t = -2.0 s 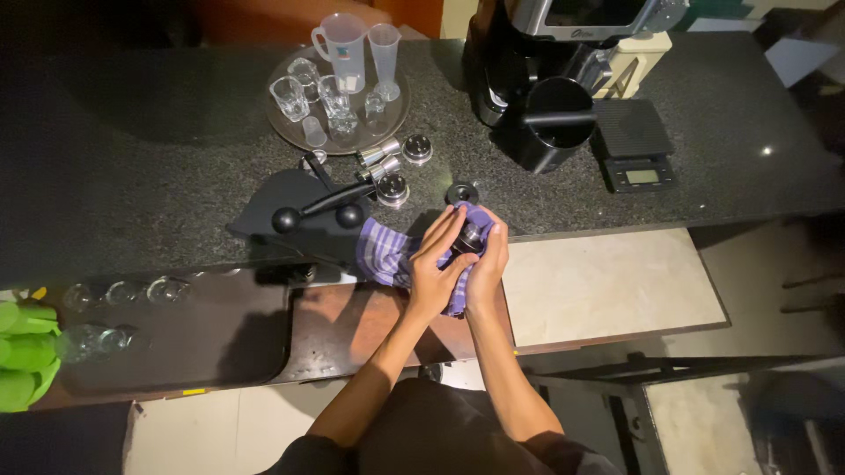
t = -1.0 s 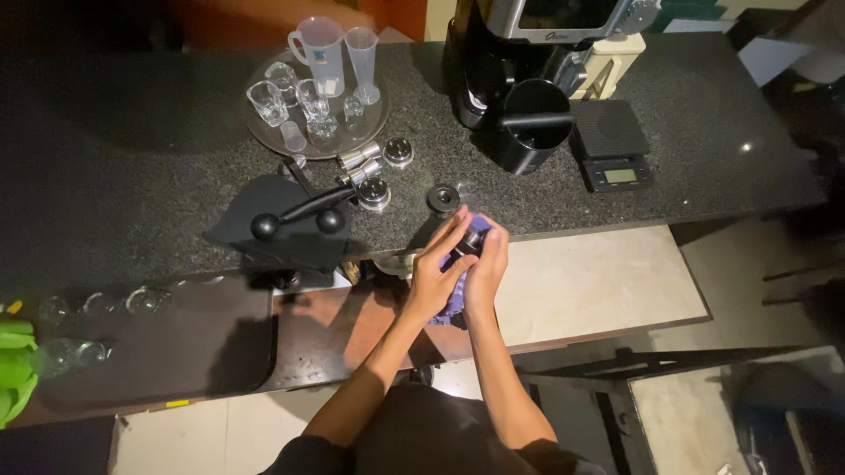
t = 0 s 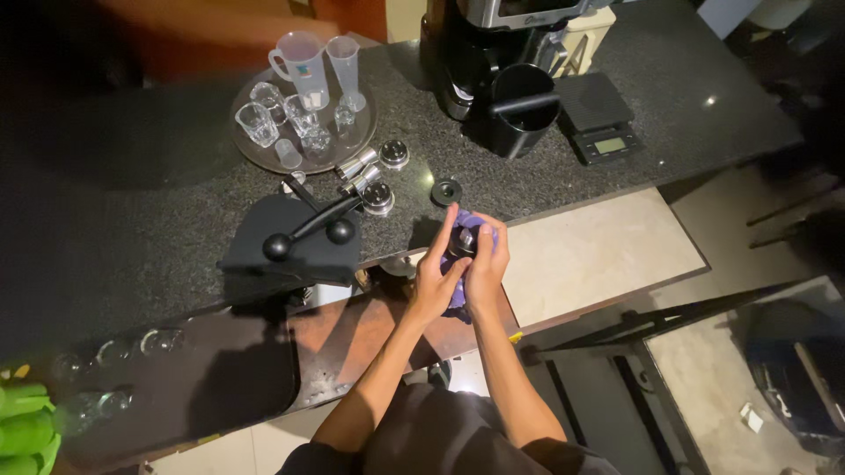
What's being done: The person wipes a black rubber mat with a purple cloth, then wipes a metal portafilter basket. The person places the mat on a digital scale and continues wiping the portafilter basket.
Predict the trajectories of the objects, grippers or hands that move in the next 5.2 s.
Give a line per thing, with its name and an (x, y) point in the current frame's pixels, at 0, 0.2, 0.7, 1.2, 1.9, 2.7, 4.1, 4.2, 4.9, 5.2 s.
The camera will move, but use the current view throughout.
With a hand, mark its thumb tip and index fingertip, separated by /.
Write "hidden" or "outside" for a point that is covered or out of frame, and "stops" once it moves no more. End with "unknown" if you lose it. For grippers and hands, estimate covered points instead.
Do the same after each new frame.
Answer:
purple striped cloth: (461, 268) (466, 271) (445, 272) (445, 269) (557, 252) (600, 259) (666, 240) (673, 242) (720, 205) (716, 198)
black tamper with silver cap: (463, 241) (470, 246) (442, 253) (447, 244) (560, 230) (600, 237) (676, 225) (684, 221) (684, 189) (679, 187)
left hand: (472, 258)/(452, 208) (463, 260)/(456, 218) (447, 272)/(425, 221) (439, 256)/(434, 220) (567, 245)/(547, 200) (608, 254)/(580, 209) (668, 233)/(670, 198) (679, 231)/(679, 195) (696, 207)/(665, 163) (687, 207)/(663, 157)
right hand: (491, 226)/(475, 220) (500, 227)/(478, 228) (474, 239)/(458, 234) (480, 227)/(458, 226) (591, 221)/(565, 211) (637, 220)/(611, 221) (704, 210)/(676, 206) (720, 205)/(685, 204) (741, 196)/(727, 181) (731, 185)/(723, 166)

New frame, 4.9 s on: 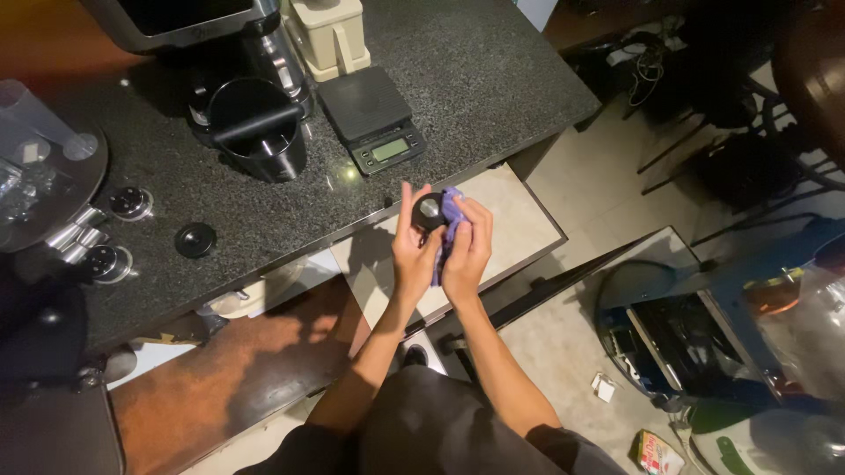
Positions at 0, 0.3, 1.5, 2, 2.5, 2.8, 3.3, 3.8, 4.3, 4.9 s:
purple striped cloth: (449, 232) (439, 227) (386, 249) (375, 263) (362, 261) (360, 259) (329, 268) (350, 267) (374, 264) (389, 222)
black tamper with silver cap: (429, 212) (421, 211) (348, 205) (342, 220) (326, 220) (320, 221) (297, 234) (309, 239) (329, 192) (335, 174)
left hand: (443, 230)/(407, 185) (436, 231)/(398, 181) (353, 210)/(343, 169) (347, 215)/(350, 177) (337, 218)/(339, 180) (331, 220)/(329, 181) (306, 224)/(314, 188) (315, 226)/(315, 193) (333, 191)/(317, 160) (348, 185)/(321, 145)
right hand: (462, 221)/(456, 203) (447, 212)/(444, 189) (384, 210)/(381, 193) (375, 233)/(382, 215) (362, 224)/(366, 205) (363, 212)/(366, 208) (331, 240)/(336, 220) (350, 216)/(351, 219) (360, 203)/(359, 190) (353, 191)/(357, 167)

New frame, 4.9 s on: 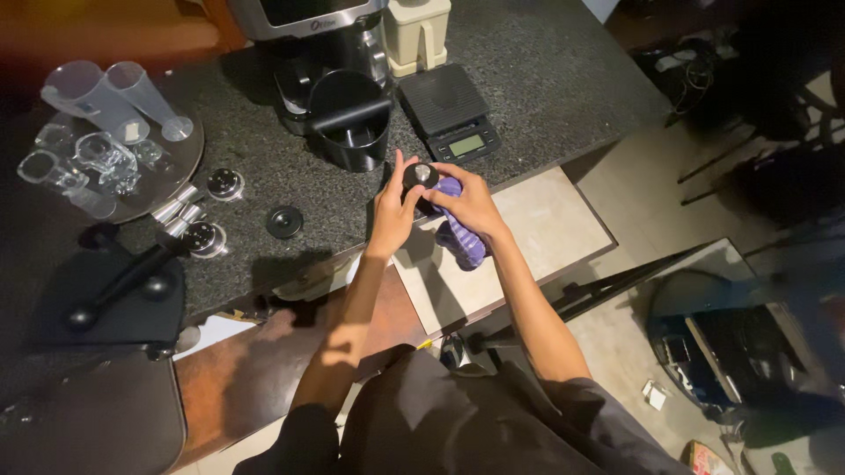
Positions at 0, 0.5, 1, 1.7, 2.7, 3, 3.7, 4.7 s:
purple striped cloth: (458, 227) (458, 231) (452, 235) (412, 273) (465, 236) (480, 230) (505, 219) (477, 229)
black tamper with silver cap: (420, 178) (422, 186) (422, 192) (416, 198) stops
black round coffee distributor with steel base: (284, 222) (284, 222) (284, 222) (284, 222) (404, 205) (450, 210) hidden (508, 208)
left hand: (420, 187)/(396, 146) (424, 196)/(409, 154) (422, 201)/(400, 158) (314, 235)/(261, 199) (372, 185)/(422, 177) (425, 193)/(467, 170) (489, 224)/(485, 179) (506, 224)/(488, 176)
right hand: (425, 194)/(428, 170) (421, 203)/(433, 175) (421, 205)/(437, 175) (418, 217)/(425, 210) (470, 213)/(484, 186) (486, 209)/(499, 182) (516, 222)/(506, 177) (527, 207)/(508, 177)

